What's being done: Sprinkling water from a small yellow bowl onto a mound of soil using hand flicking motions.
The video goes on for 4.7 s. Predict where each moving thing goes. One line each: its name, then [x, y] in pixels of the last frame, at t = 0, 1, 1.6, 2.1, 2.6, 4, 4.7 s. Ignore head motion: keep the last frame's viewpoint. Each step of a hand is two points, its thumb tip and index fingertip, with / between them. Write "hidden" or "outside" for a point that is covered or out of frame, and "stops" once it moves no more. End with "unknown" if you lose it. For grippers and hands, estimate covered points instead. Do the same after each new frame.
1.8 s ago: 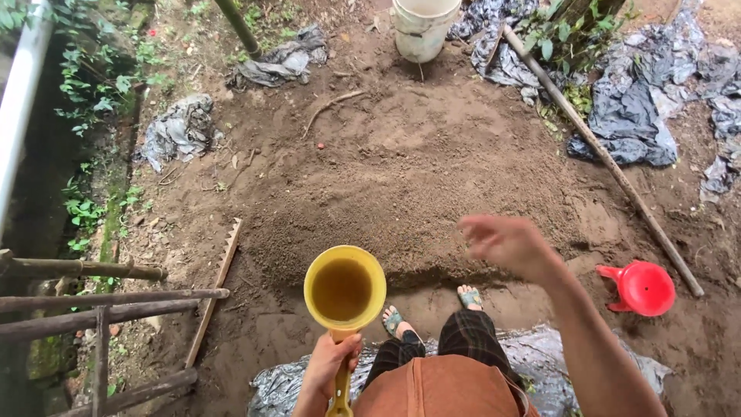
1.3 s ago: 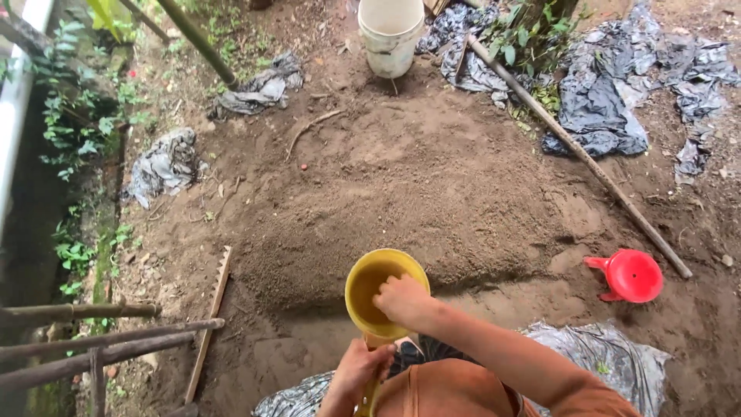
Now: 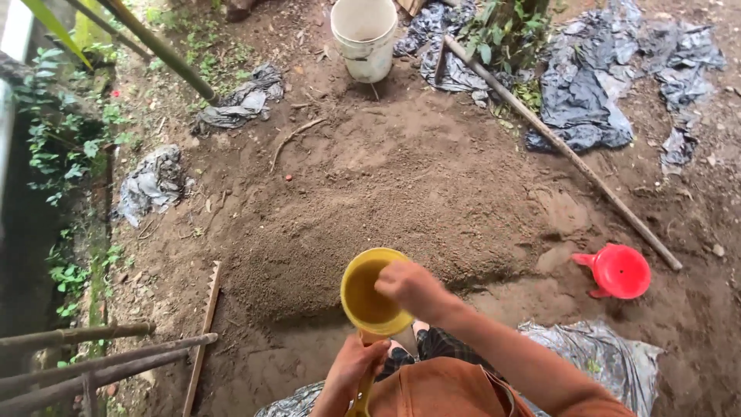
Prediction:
yellow plastic water scoop with handle: [380, 293] [370, 284] [390, 284] [377, 281] [374, 289] [182, 367] [147, 376]
left hand: [391, 344]/[384, 345] [386, 333]/[378, 340] [402, 332]/[395, 333] [392, 330]/[387, 330] [390, 335]/[382, 337] [207, 404]/[202, 414] [174, 415]/outside
right hand: [387, 283]/[390, 294] [518, 170]/[514, 157] [397, 292]/[397, 291] [556, 213]/[553, 203] [494, 237]/[486, 223] [153, 365]/[146, 364] outside

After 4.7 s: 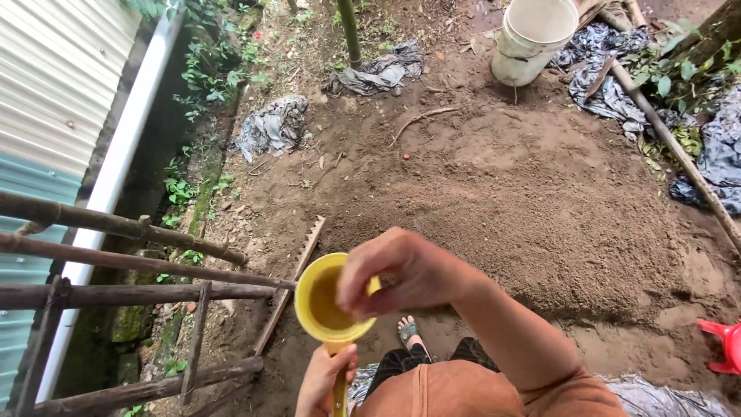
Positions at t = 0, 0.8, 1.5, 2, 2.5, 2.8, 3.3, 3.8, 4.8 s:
yellow plastic water scoop with handle: [335, 300] [366, 295] [374, 280] [383, 280] [359, 279] [321, 294] [352, 290] [404, 278] [508, 277]
left hand: [358, 346]/[354, 349] [379, 344]/[370, 349] [386, 324]/[376, 329] [393, 328]/[382, 332] [375, 330]/[367, 332] [341, 339]/[336, 343] [367, 338]/[357, 351] [415, 328]/[405, 328] [520, 334]/[509, 337]
right hand: [348, 306]/[342, 300] [369, 307]/[373, 311] [459, 194]/[455, 208] [384, 272]/[384, 277] [353, 282]/[352, 281] [380, 272]/[370, 269] [389, 269]/[377, 265] [422, 275]/[412, 266] [508, 290]/[506, 295]

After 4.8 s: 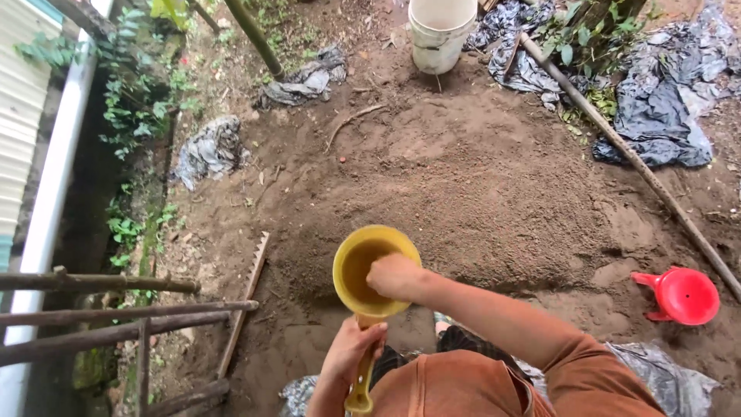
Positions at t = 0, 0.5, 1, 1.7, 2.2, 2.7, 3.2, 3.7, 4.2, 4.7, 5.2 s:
yellow plastic water scoop with handle: [376, 273] [376, 282] [376, 309] [355, 308] [306, 349] [346, 302] [315, 316] [355, 301] [393, 282] [434, 288] [488, 273]
left hand: [388, 327]/[379, 331] [401, 331]/[395, 336] [402, 352]/[397, 360] [385, 350]/[380, 358] [339, 381]/[339, 392] [370, 346]/[365, 354] [341, 352]/[336, 367] [374, 350]/[367, 358] [417, 331]/[411, 337] [457, 334]/[452, 345] [508, 326]/[497, 329]
right hand: [383, 285]/[386, 290] [431, 243]/[431, 247] [461, 253]/[443, 252] [324, 293]/[317, 293] [248, 254]/[232, 244] [344, 306]/[345, 301] [315, 208]/[311, 213] [355, 305]/[351, 301] [396, 285]/[394, 291] [527, 189]/[525, 198] [495, 283]/[493, 281]

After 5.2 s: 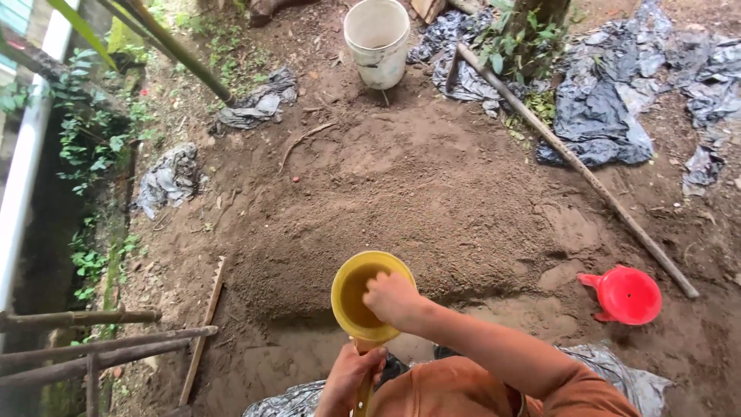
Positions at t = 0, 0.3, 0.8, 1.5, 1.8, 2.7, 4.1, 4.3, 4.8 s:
yellow plastic water scoop with handle: [374, 298] [398, 279] [393, 293] [418, 278] [413, 272] [411, 278] [425, 270] [441, 270] [442, 264]
left hand: [388, 350]/[380, 353] [414, 334]/[405, 340] [410, 340]/[403, 343] [430, 327]/[422, 329] [426, 322]/[419, 324] [422, 327]/[417, 326] [434, 320]/[428, 320] [445, 321]/[438, 322] [449, 318]/[445, 312]
right hand: [376, 307]/[377, 306] [394, 285]/[389, 279] [503, 221]/[482, 207] [419, 281]/[410, 274] [437, 271]/[430, 274] [463, 238]/[458, 259] [470, 273]/[457, 258] [437, 278]/[439, 272] [607, 258]/[611, 255]

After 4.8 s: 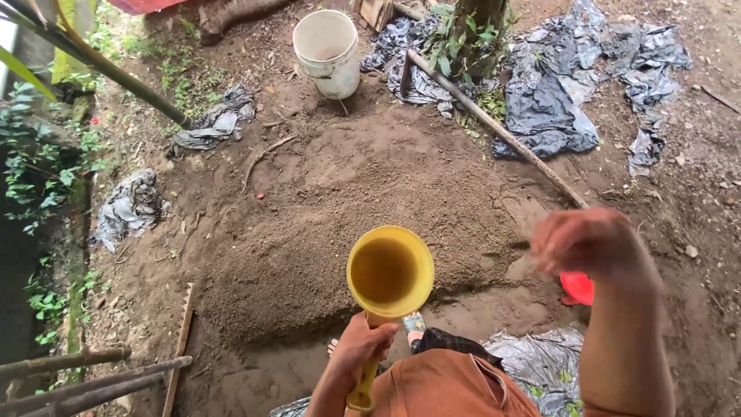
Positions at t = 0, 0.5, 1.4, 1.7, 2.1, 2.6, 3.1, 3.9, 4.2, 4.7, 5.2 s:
yellow plastic water scoop with handle: [389, 275] [383, 283] [368, 303] [356, 308] [341, 319] [354, 318] [303, 337] [268, 373] [259, 365] [219, 415] [210, 413]
left hand: [398, 328]/[396, 322] [395, 335]/[389, 334] [386, 352]/[379, 350] [376, 357]/[371, 354] [363, 366]/[358, 368] [379, 365]/[373, 373] [340, 376]/[338, 374] [305, 405]/[301, 414] [294, 398]/[293, 415] outside outside
right hand: [523, 257]/[524, 255] [581, 208]/[553, 215] [382, 307]/[363, 301] [510, 220]/[510, 210] [603, 169]/[592, 158] [359, 325]/[349, 321] [307, 354]/[295, 357] [261, 374]/[250, 378] [261, 365]/[260, 366] [90, 393]/[85, 399] [114, 340]/[109, 352]

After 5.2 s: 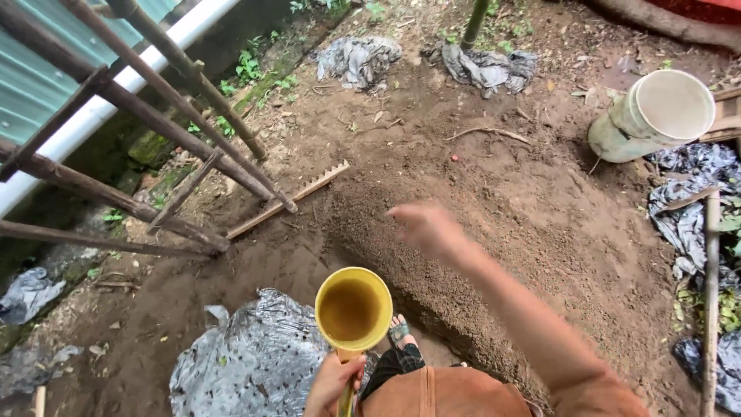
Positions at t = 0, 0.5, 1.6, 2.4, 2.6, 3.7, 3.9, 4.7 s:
yellow plastic water scoop with handle: [353, 309] [379, 293] [391, 293] [370, 303] [384, 303] [345, 312] [360, 307] [410, 276]
left hand: [368, 356]/[361, 363] [390, 341]/[383, 346] [399, 344]/[393, 349] [382, 354]/[378, 355] [392, 353]/[383, 361] [359, 359]/[356, 364] [370, 356]/[365, 360] [414, 329]/[406, 331]
right hand: [410, 222]/[396, 225] [374, 272]/[372, 274] [398, 306]/[386, 297] [466, 220]/[464, 227] [385, 301]/[375, 291] [457, 234]/[439, 224] [448, 218]/[439, 190] [428, 293]/[426, 291]

